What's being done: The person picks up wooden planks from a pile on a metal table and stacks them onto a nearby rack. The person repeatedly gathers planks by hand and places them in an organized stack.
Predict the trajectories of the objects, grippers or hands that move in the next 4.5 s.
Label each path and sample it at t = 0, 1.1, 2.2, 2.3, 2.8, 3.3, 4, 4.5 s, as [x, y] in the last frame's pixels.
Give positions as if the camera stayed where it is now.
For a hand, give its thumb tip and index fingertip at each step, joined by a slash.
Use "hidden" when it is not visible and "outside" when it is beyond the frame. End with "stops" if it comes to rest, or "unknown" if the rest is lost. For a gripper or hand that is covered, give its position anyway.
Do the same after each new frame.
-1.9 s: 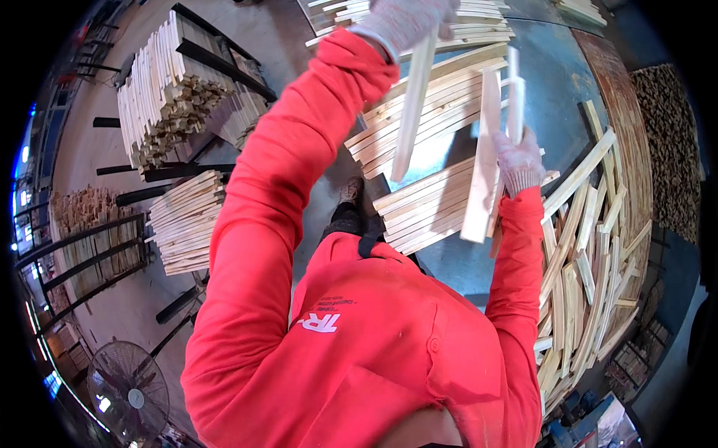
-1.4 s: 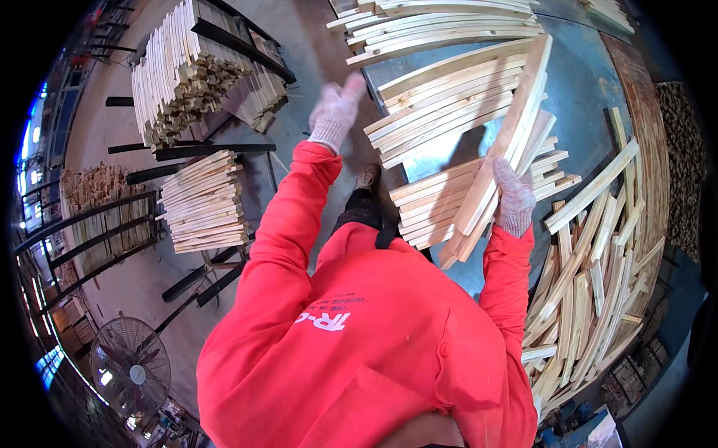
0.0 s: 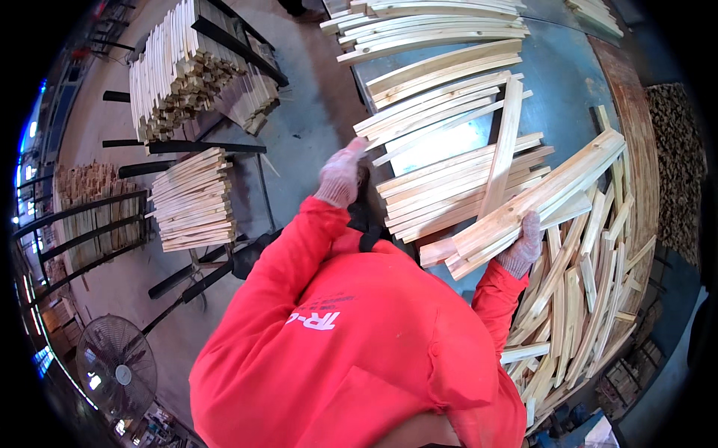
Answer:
bundle of curved wooden planks: [527, 207] [199, 88] [194, 46] [203, 37] hidden hidden hidden hidden
small batch of wooden planks: [460, 190] [460, 190] hidden hidden [462, 160] [465, 148] [463, 137] [643, 81]
left hand: [361, 152]/[357, 147] [175, 81]/[182, 71] [175, 45]/[174, 55] [175, 48]/[174, 53] [340, 69]/[355, 45] [445, 111]/[427, 76] [474, 100]/[475, 74] outside/[591, 4]
right hand: [535, 216]/[533, 195] [181, 100]/[186, 81] [173, 26]/[177, 16] [195, 27]/[198, 15] [491, 163]/[525, 168] [471, 189]/[484, 199] [511, 168]/[512, 170] [647, 183]/[643, 150]

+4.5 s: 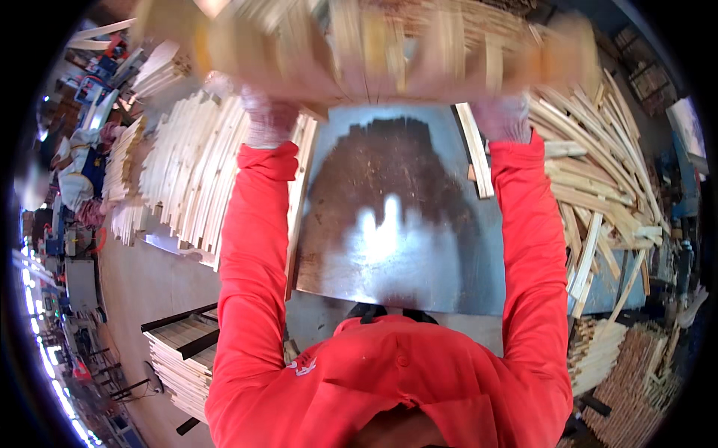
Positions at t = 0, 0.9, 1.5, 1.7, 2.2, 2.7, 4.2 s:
small batch of wooden planks: [370, 50] [369, 217] [378, 199] [376, 214] [374, 221] [373, 221] [358, 215]
yellowish wooden plank: hidden [319, 238] [348, 192] [445, 192] [440, 197] [449, 213] [412, 200]
left hand: [246, 77]/[279, 66] [319, 216]/[313, 208] [332, 166]/[327, 160] [361, 131]/[352, 115] [382, 183]/[370, 181] [371, 154]/[364, 147] [408, 119]/[389, 113]
right hand: [480, 80]/[445, 64] [402, 241]/[426, 206] [372, 257]/[396, 201] [440, 246]/[453, 210] [428, 261]/[429, 227] [435, 266]/[434, 235] [392, 264]/[404, 223]

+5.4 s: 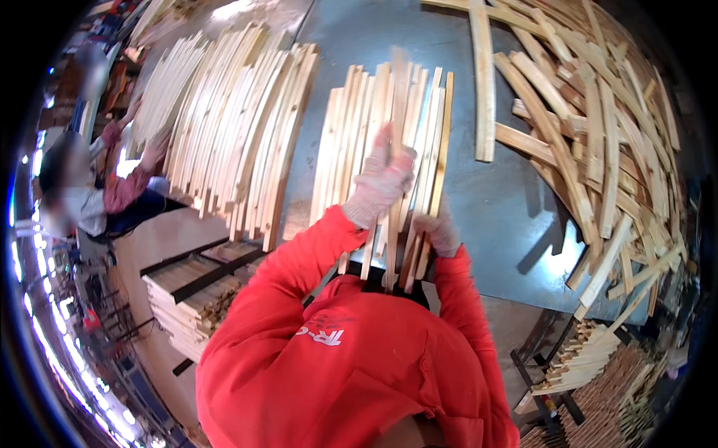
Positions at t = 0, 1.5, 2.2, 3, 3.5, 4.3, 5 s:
small batch of wooden planks: [353, 151] [353, 151] [353, 151] [323, 136] [270, 133] [191, 137] [180, 151]
wide batch of wooden planks: [241, 129] [241, 129] [241, 129] [242, 121] [205, 140] [194, 155] [194, 155]
yellowish wooden plank: [440, 174] [189, 362] hidden hidden hidden hidden hidden
left hand: [409, 152]/[392, 125] [188, 355]/[187, 369] [163, 321]/[158, 322] [170, 117]/[156, 124] [146, 154]/[148, 156] [116, 194]/[119, 197] [184, 209]/[198, 212]
right hand: [420, 216]/[429, 178] [242, 312]/[230, 287] [258, 235]/[257, 208] [349, 164]/[385, 139] [255, 145]/[283, 113] [218, 60]/[221, 46] [203, 77]/[208, 63]

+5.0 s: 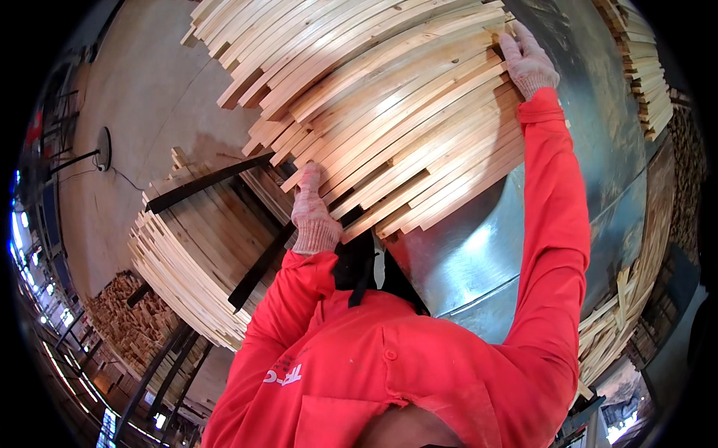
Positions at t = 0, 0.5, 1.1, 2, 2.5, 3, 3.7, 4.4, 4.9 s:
curved wooden plank: [409, 129] [419, 137] [158, 277] [174, 255] hidden hidden hidden hidden hidden
reddish wooden plank: hidden hidden hidden hidden [560, 382] [519, 311] [530, 296] stops
tan wooden plank: hidden hidden hidden hidden [563, 353] [563, 353] [550, 316] [513, 231] [542, 195]
knotty wooden plank: hidden hidden hidden hidden hidden [553, 400] [572, 351] [536, 299] [550, 293]
left hand: [307, 167]/[312, 170] [346, 255]/[328, 196] [216, 301]/[204, 290] [195, 263]/[193, 257] [246, 248]/[233, 232] [529, 350]/[528, 340] [533, 363]/[530, 356] [501, 305]/[496, 297] [524, 290]/[522, 280]
right hand: [504, 38]/[518, 28] outside [494, 132]/[495, 132] [422, 274]/[437, 251] [535, 345]/[543, 354] [518, 378]/[536, 379] [542, 365]/[552, 364] [476, 338]/[507, 338] [492, 337]/[514, 335]

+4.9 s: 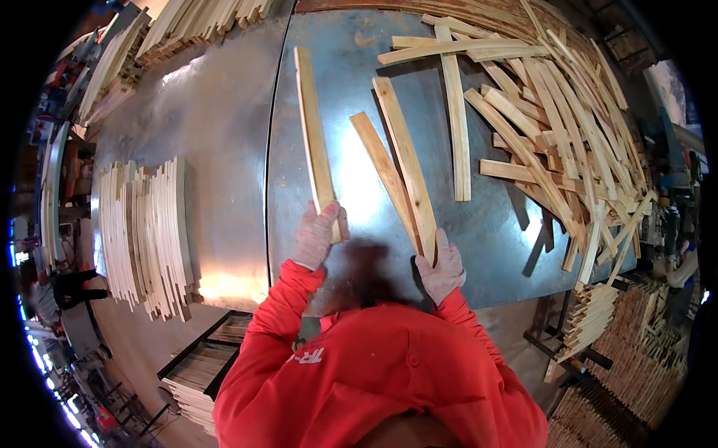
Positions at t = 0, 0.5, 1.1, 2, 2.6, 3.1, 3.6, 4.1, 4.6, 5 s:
reddish wooden plank: [386, 179] [386, 179] [386, 179] [386, 179] [392, 189] [397, 197] [392, 186] [389, 172] [379, 186] [370, 199]
tan wooden plank: [316, 140] [324, 40] outside stops
knotty wooden plank: [406, 162] [415, 163] [322, 175] [282, 212] [282, 212] [277, 197] [295, 202] [187, 417] [234, 438] [244, 439]
long pale wooden plank: [455, 112] [455, 112] [452, 58] [436, 140] [403, 184] [406, 192] [403, 181] [397, 168] [388, 184] [381, 197]
golden wooden plank: [454, 47] [454, 47] [454, 47] [340, 167] [343, 214] [290, 186] [297, 201] [185, 443] [222, 447] [232, 446]
left hand: [334, 208]/[335, 204] [328, 93]/[319, 84] [339, 219]/[334, 216] [332, 166]/[366, 166] [364, 235]/[362, 226] [304, 246]/[289, 246] [316, 260]/[297, 255] [221, 413]/[220, 420] [250, 434]/[254, 440] [248, 427]/[253, 426]
right hand: [420, 259]/[441, 229] [428, 255]/[449, 227] [438, 68]/[456, 75] [435, 194]/[453, 159] [419, 224]/[412, 209] [413, 243]/[415, 222] [410, 236]/[413, 213] [409, 219]/[416, 199] [287, 271]/[291, 254] [282, 268]/[287, 256]

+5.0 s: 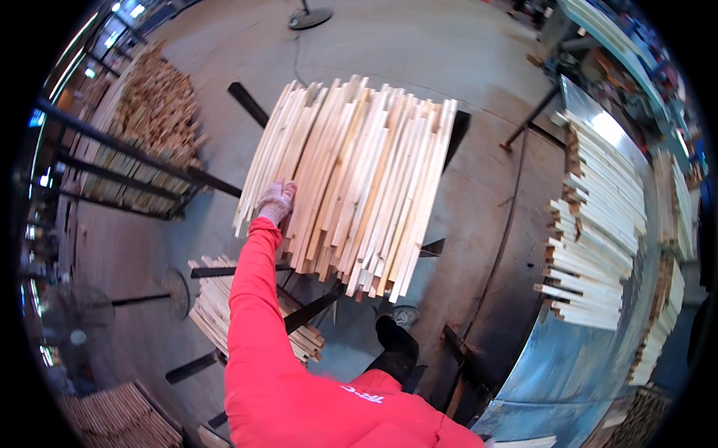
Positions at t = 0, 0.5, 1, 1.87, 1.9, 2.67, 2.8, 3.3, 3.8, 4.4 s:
reddish wooden plank: [504, 447] [503, 444] outside outside outside [511, 439] outside outside outside [518, 434]
long pale wooden plank: outside outside outside outside outside [506, 438] outside outside outside [512, 434]
left hand: [293, 177]/[288, 178] [358, 151]/[360, 137] outside outside outside [481, 443]/[502, 430] outside outside outside [474, 443]/[501, 429]
right hand: [500, 377]/[503, 377] outside/[489, 444] outside outside outside outside outside outside outside outside

